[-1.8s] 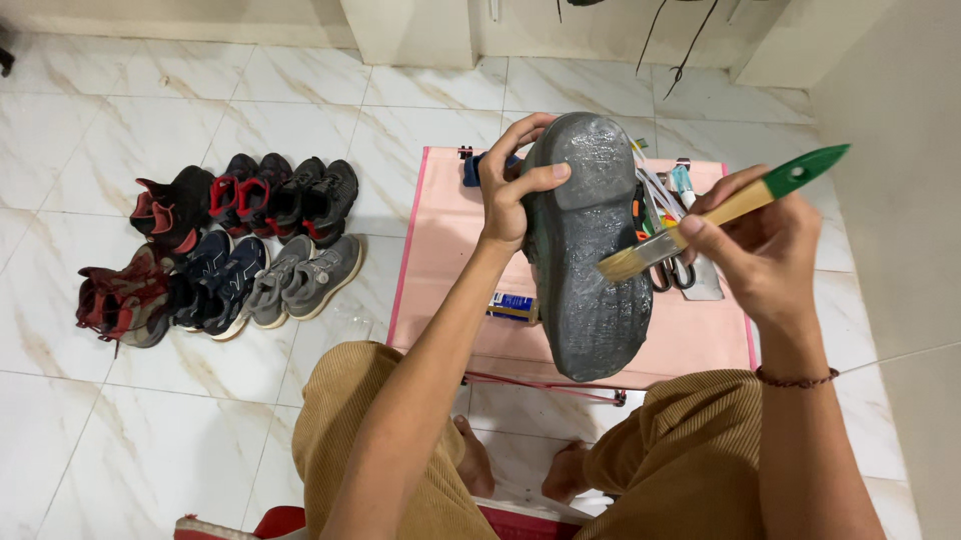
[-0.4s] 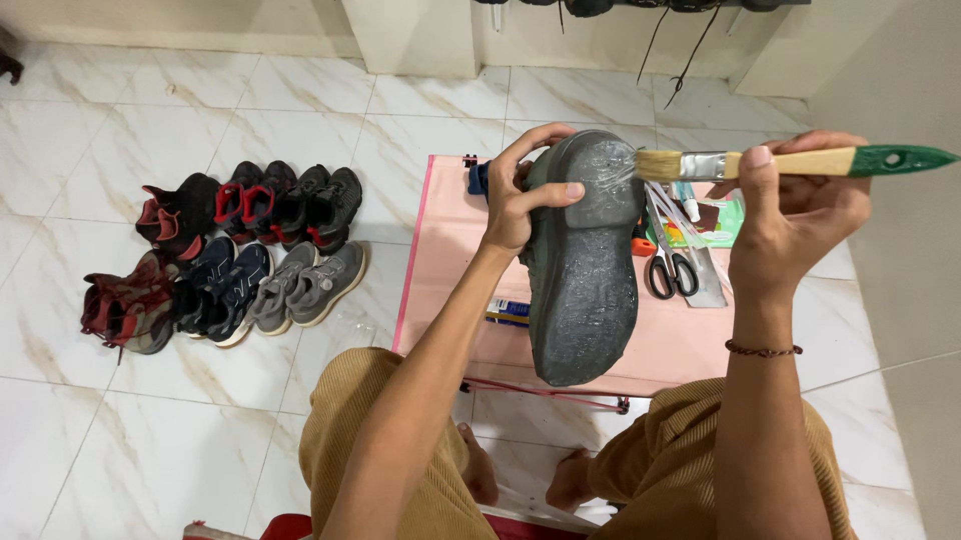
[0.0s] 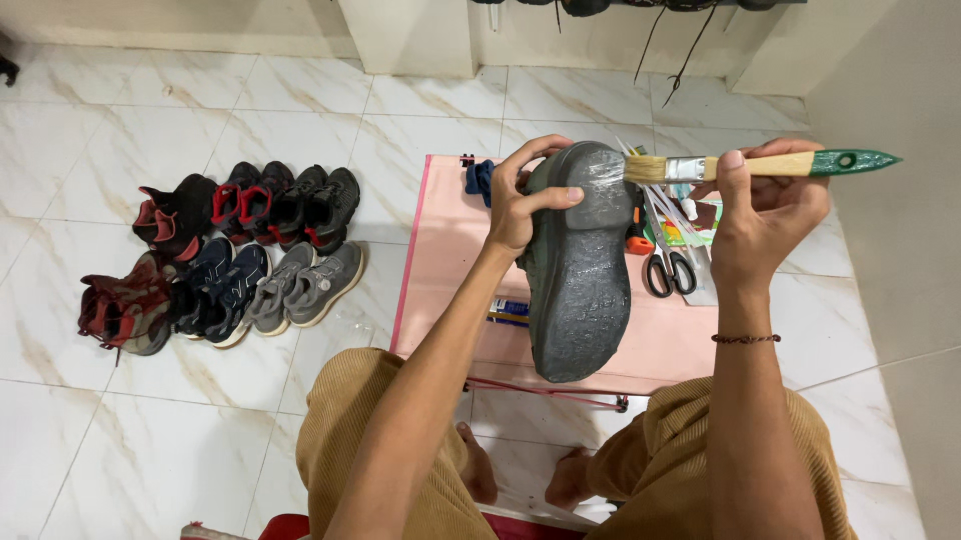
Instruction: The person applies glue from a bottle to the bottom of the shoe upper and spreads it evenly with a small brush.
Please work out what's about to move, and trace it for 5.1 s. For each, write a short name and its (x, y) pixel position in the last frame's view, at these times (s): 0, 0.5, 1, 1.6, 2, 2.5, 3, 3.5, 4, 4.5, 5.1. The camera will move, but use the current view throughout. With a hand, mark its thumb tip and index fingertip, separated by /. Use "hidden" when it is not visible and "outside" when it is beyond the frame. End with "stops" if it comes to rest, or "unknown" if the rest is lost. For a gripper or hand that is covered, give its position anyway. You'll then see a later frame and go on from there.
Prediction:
gray-green shoe: (578, 260) (566, 271) (563, 268) (580, 277) (580, 272) (567, 269) (559, 264) (560, 242) (567, 243) (544, 173) (492, 170)
green-tipped wooden brush: (755, 165) (745, 179) (735, 201) (729, 205) (756, 224) (785, 227) (684, 271) (674, 284) stops
left hand: (577, 206)/(577, 155) (563, 220)/(562, 171) (552, 221)/(548, 169) (574, 237)/(567, 176) (562, 227)/(549, 169) (535, 216)/(523, 163) (526, 200)/(505, 151) (549, 200)/(510, 153) (554, 181)/(498, 174) (518, 137)/(460, 131) (464, 138)/(407, 132)
right hand: (735, 157)/(758, 168) (727, 173)/(751, 180) (714, 194)/(737, 205) (712, 196)/(734, 204) (739, 215)/(764, 224) (772, 220)/(791, 228) (663, 267)/(710, 254) (576, 286)/(597, 207) (585, 278)/(613, 222) (670, 220)/(654, 214) (513, 326)/(517, 300)

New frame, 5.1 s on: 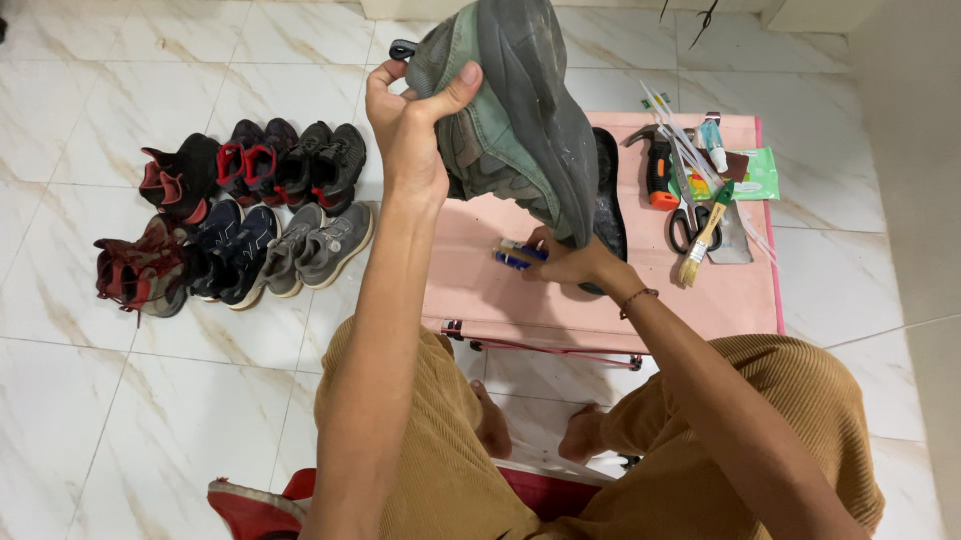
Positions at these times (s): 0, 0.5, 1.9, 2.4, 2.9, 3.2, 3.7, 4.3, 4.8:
gray-green shoe: (508, 117) (533, 111) (566, 190) (583, 145) (582, 142) (580, 141) (577, 142) (580, 146) (576, 158)
glue bottle with blue label: (521, 256) (725, 157) (763, 151) (796, 91) (791, 91) (791, 89) (779, 94) (785, 82) (788, 137)
left hand: (477, 80)/(413, 76) (488, 78)/(432, 74) (570, 224)/(560, 128) (577, 195)/(552, 87) (585, 194)/(545, 86) (588, 194)/(538, 85) (582, 194)/(537, 84) (580, 200)/(541, 90) (581, 209)/(535, 105)
right hand: (529, 286)/(532, 260) (726, 167)/(729, 178) (734, 156)/(720, 162) (738, 98)/(748, 85) (712, 99)/(738, 113) (712, 101)/(738, 115) (726, 95)/(744, 104) (730, 76)/(742, 90) (720, 121)/(744, 120)

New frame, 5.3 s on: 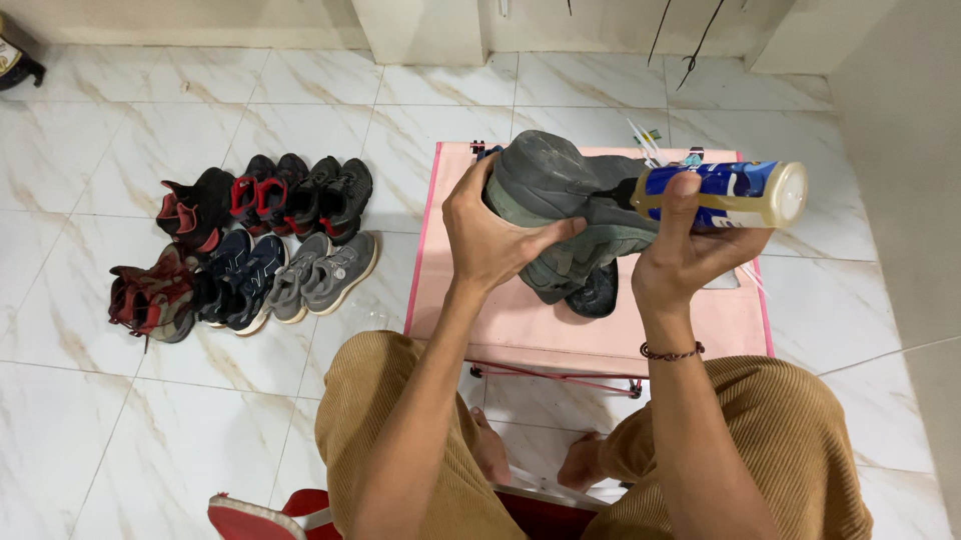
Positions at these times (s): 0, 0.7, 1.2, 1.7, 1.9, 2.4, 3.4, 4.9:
gray-green shoe: (568, 207) (565, 225) (571, 226) (573, 227) (566, 225) (565, 225) (556, 226) (535, 242)
glue bottle with blue label: (710, 195) (709, 194) (734, 209) (740, 196) (705, 195) (740, 194) (677, 204) (630, 208)
left hand: (579, 231)/(519, 170) (583, 237)/(516, 199) (580, 236)/(513, 199) (578, 234)/(504, 202) (572, 235)/(501, 207) (558, 229)/(503, 208) (577, 237)/(503, 208) (553, 262)/(481, 222)
right hand: (688, 175)/(711, 182) (684, 174)/(700, 191) (725, 199)/(778, 208) (725, 173)/(751, 186) (687, 180)/(716, 186) (728, 183)/(769, 188) (651, 191)/(693, 188) (687, 192)/(610, 199)

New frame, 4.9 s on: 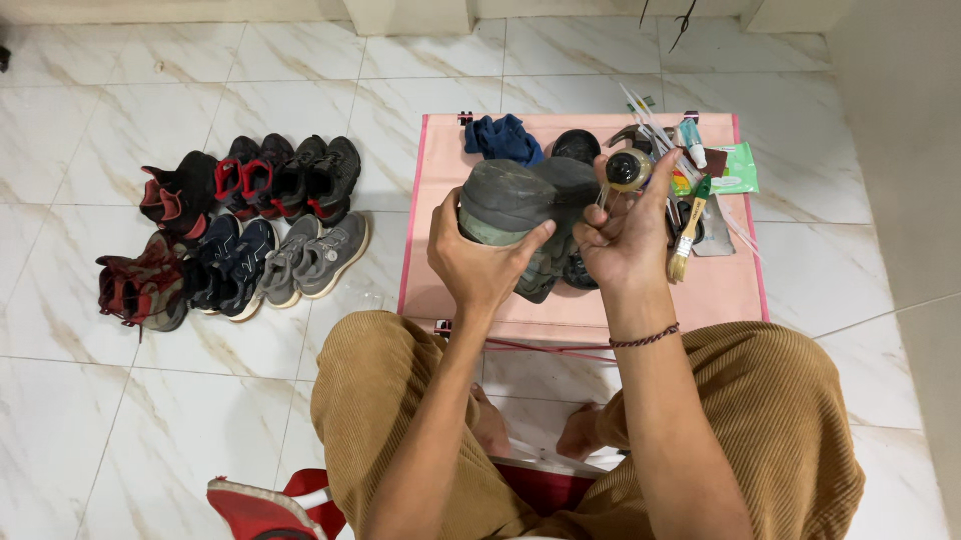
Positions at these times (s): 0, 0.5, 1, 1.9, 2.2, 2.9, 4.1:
gray-green shoe: (527, 214) (519, 216) (511, 213) (451, 152) (419, 149) (438, 139) (545, 109)
glue bottle with blue label: (625, 175) (626, 163) (639, 169) (552, 179) (518, 190) (522, 201) (537, 214)
left hand: (546, 234)/(470, 195) (534, 236)/(457, 197) (525, 235)/(449, 194) (468, 165)/(381, 130) (437, 161)/(349, 131) (458, 156)/(372, 119) (558, 156)/(452, 91)
right hand: (683, 156)/(604, 167) (683, 151)/(603, 159) (696, 153)/(629, 171) (585, 170)/(546, 196) (560, 179)/(509, 205) (552, 191)/(501, 224) (655, 190)/(640, 189)

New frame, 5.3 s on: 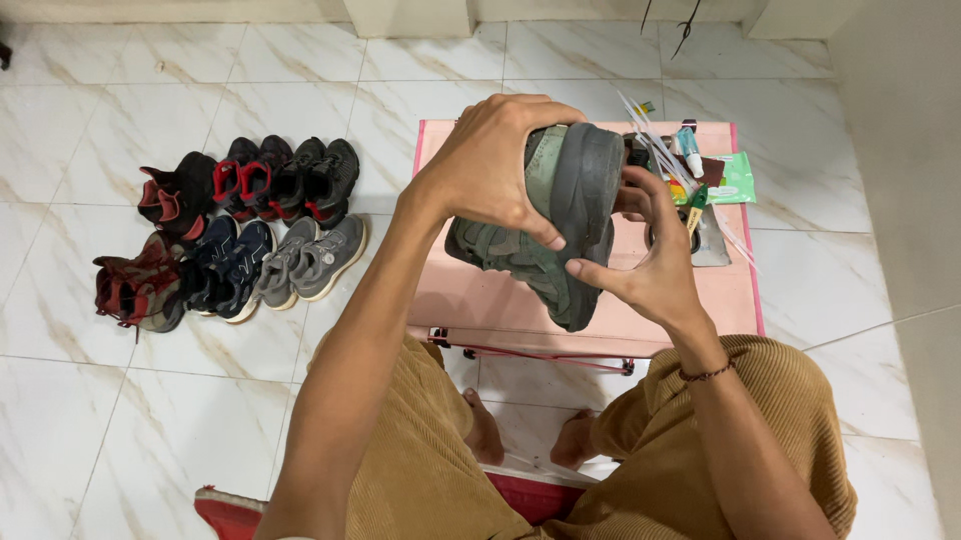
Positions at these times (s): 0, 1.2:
gray-green shoe: (548, 222) (680, 157)
left hand: (563, 255)/(583, 136) (714, 98)/(658, 48)
right hand: (572, 271)/(623, 183) (744, 185)/(753, 159)

